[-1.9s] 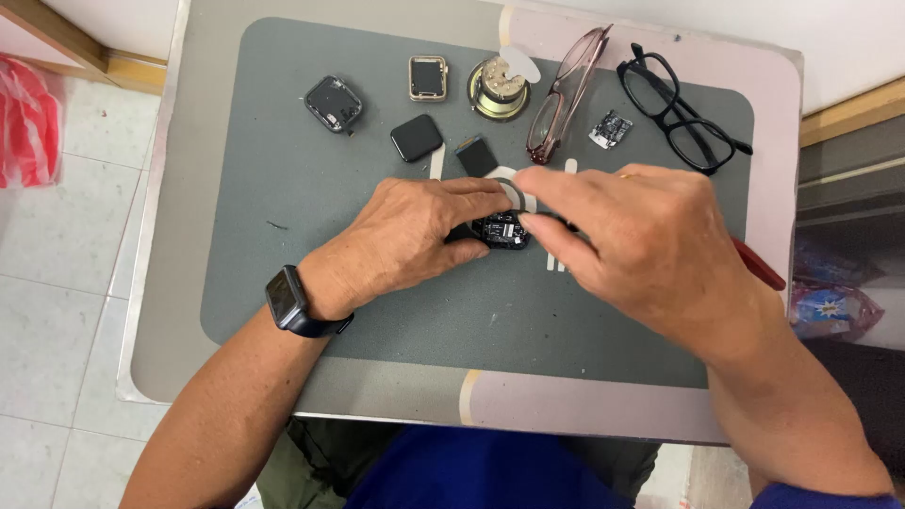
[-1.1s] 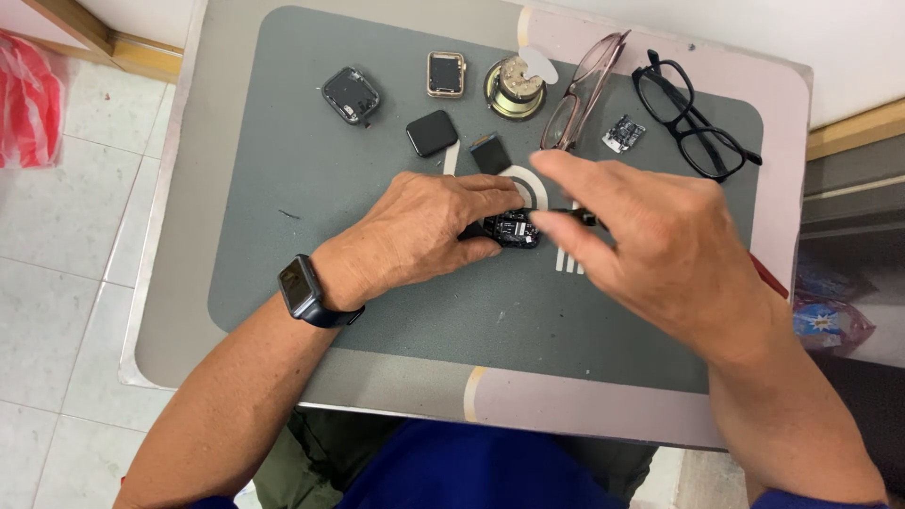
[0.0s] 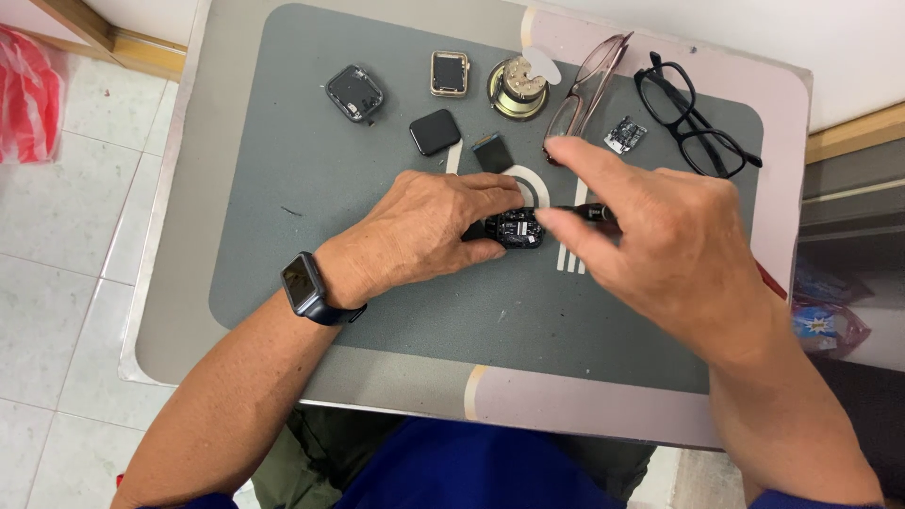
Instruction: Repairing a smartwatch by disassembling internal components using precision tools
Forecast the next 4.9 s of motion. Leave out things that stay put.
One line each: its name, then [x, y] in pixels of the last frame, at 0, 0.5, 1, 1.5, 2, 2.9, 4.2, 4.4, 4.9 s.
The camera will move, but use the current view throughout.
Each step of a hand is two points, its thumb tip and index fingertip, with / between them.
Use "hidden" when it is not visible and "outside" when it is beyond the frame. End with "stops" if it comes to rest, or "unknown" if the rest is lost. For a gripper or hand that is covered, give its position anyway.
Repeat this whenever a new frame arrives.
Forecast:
black precision screwdriver: [585, 212] [596, 213] [578, 209] [591, 206] [576, 207] [591, 202] [628, 99] [629, 99] [649, 93]
opened black smartwatch body with exposed circuitry: [515, 228] [517, 228] [514, 229] [513, 229] [513, 230] [515, 228] [521, 226] [521, 228] [550, 222]
left hand: [494, 247]/[525, 198] [499, 249]/[526, 199] [497, 250]/[526, 200] [499, 251]/[526, 199] [499, 250]/[524, 201] [500, 247]/[525, 200] [500, 247]/[526, 198] [507, 254]/[525, 199] [544, 117]/[551, 84]
right hand: [547, 212]/[559, 147] [561, 189]/[557, 150] [574, 208]/[544, 153] [565, 188]/[562, 148] [561, 214]/[548, 145] [584, 195]/[563, 134] [625, 88]/[644, 42] [628, 92]/[653, 41] [654, 85]/[684, 35]

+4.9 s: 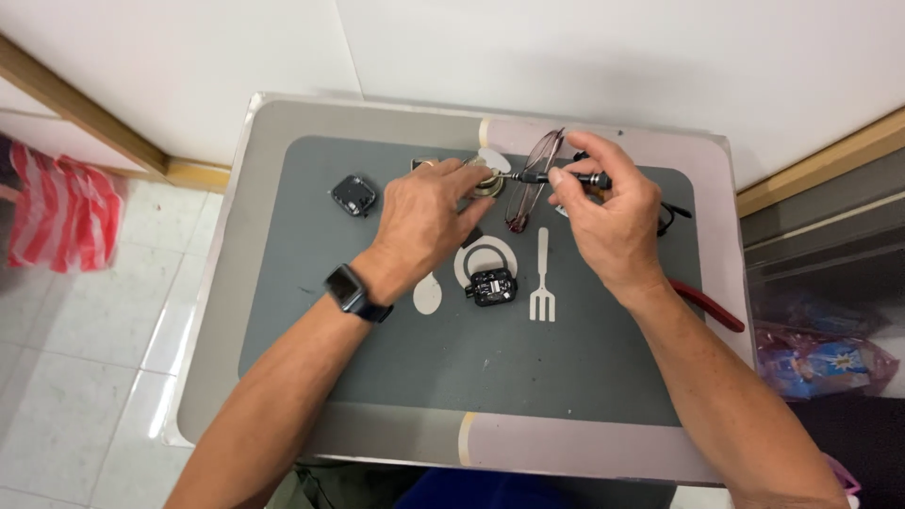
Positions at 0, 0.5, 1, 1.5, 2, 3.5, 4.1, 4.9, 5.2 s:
black precision screwdriver: [557, 178] [572, 178] [568, 173] [588, 271] [529, 298] [508, 302] hidden hidden hidden
opened black smartwatch body with exposed circuitry: [492, 287] [492, 287] [492, 287] [492, 287] [470, 295] [474, 296] [470, 296] [461, 300] [462, 301]
left hand: [489, 201]/[489, 177] [497, 180]/[500, 173] [478, 169]/[487, 167] [452, 306]/[455, 258] [459, 319]/[464, 275] [467, 324]/[467, 277] [468, 322]/[465, 275] [466, 315]/[459, 292] [465, 318]/[453, 291]
right hand: [559, 172]/[571, 137] [568, 171]/[580, 136] [576, 165]/[587, 131] [573, 250]/[541, 221] [513, 288]/[516, 264] [493, 297]/[492, 274] [470, 295]/[464, 287] [484, 294]/[436, 288] [473, 291]/[439, 277]

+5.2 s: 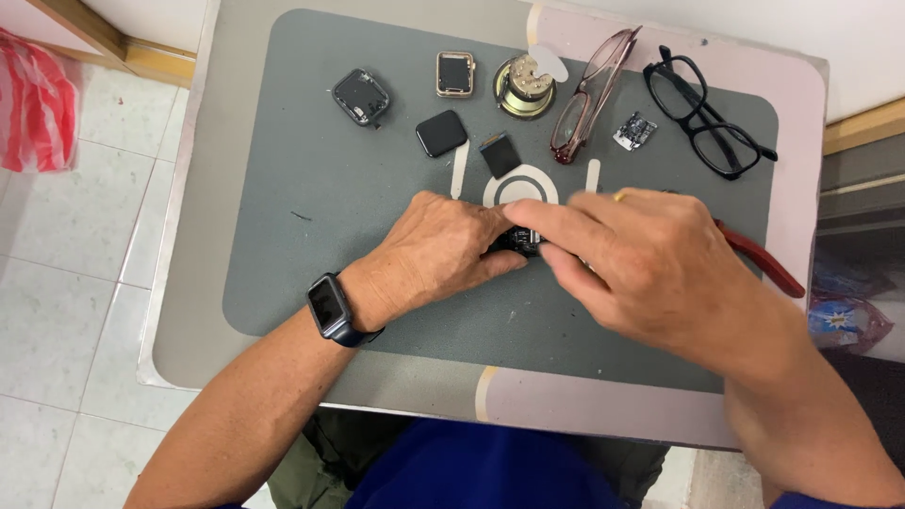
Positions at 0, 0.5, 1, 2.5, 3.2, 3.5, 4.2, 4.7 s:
left hand: [514, 258]/[503, 225] [515, 258]/[504, 219] [519, 253]/[514, 217] [515, 259]/[519, 210] [519, 255]/[515, 218] [523, 255]/[518, 217] [520, 259]/[519, 220] [520, 259]/[521, 207]
right hand: [552, 230]/[516, 210] [571, 233]/[524, 206] [530, 238]/[529, 215] [550, 248]/[521, 218] [565, 253]/[517, 234] [567, 259]/[516, 240] [556, 238]/[521, 217] [541, 248]/[521, 232]

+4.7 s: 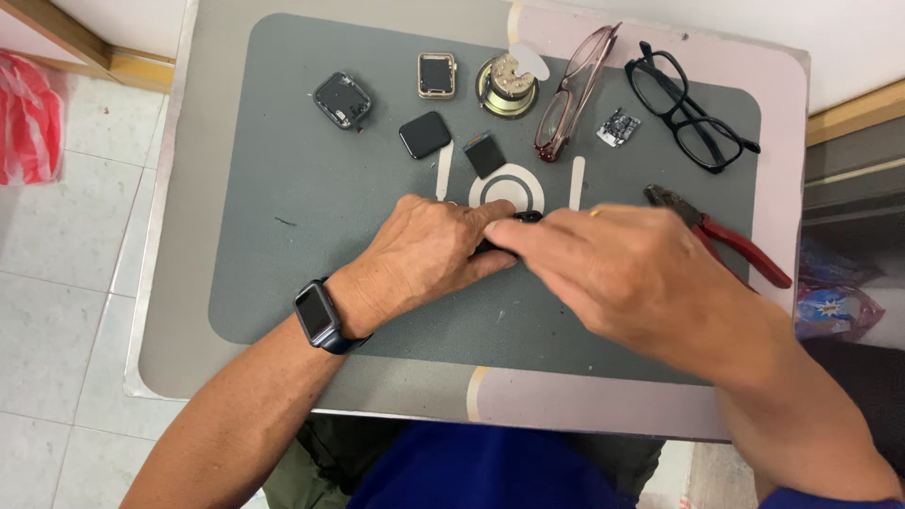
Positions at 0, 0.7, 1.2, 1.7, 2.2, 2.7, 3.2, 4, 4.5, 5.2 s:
left hand: [508, 258]/[508, 206] [507, 256]/[490, 220] [507, 256]/[494, 218] [505, 259]/[500, 213] [508, 258]/[508, 211] [510, 256]/[497, 220] [507, 258]/[508, 204] [506, 257]/[502, 211] [509, 255]/[509, 208] [511, 256]/[499, 212]
right hand: [525, 247]/[504, 231] [538, 232]/[511, 204] [523, 224]/[518, 216] [546, 233]/[509, 208] [544, 250]/[505, 215] [527, 236]/[521, 216] [568, 250]/[522, 205] [549, 251]/[505, 214] [528, 235]/[527, 209] [517, 225]/[521, 216]

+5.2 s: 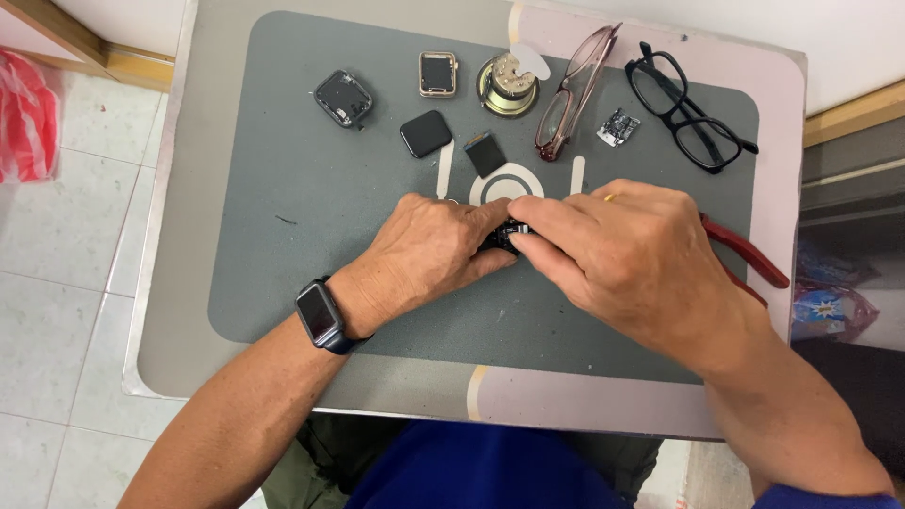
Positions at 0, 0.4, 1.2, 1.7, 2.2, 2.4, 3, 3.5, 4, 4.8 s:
left hand: [511, 255]/[499, 211] [511, 252]/[496, 216] [510, 252]/[482, 223] [510, 254]/[493, 215] [510, 253]/[493, 219] [508, 253]/[489, 217] [508, 254]/[489, 222] [508, 254]/[479, 233] [507, 256]/[510, 203] [509, 255]/[505, 209]
right hand: [518, 223]/[522, 214] [512, 231]/[523, 219] [528, 215]/[503, 206] [522, 225]/[509, 216] [519, 239]/[522, 213] [553, 233]/[503, 207] [537, 216]/[503, 207] [538, 254]/[495, 213] [541, 226]/[515, 203] [538, 222]/[528, 202]

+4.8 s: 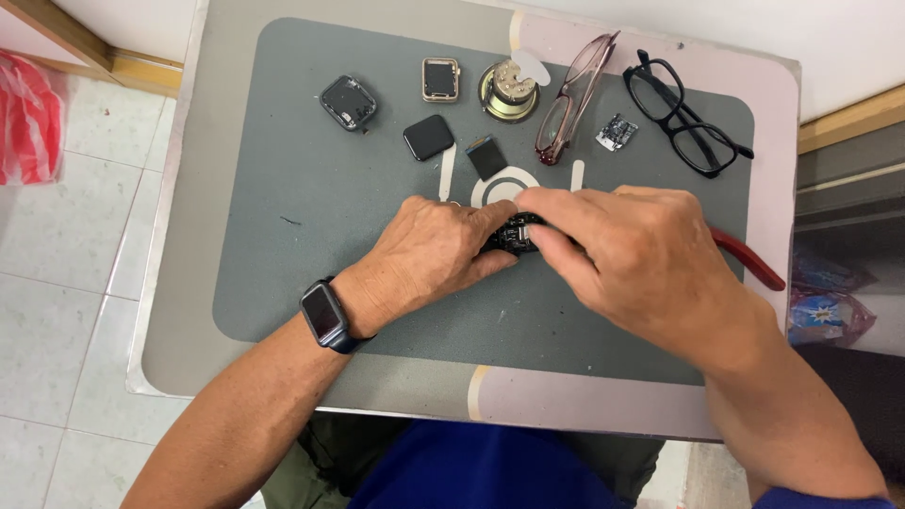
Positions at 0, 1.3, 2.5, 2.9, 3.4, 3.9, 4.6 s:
right hand: [536, 223]/[527, 203] [534, 229]/[519, 197] [532, 251]/[507, 199] [517, 251]/[515, 198] [530, 219]/[515, 207] [549, 254]/[485, 222] [553, 239]/[505, 198]

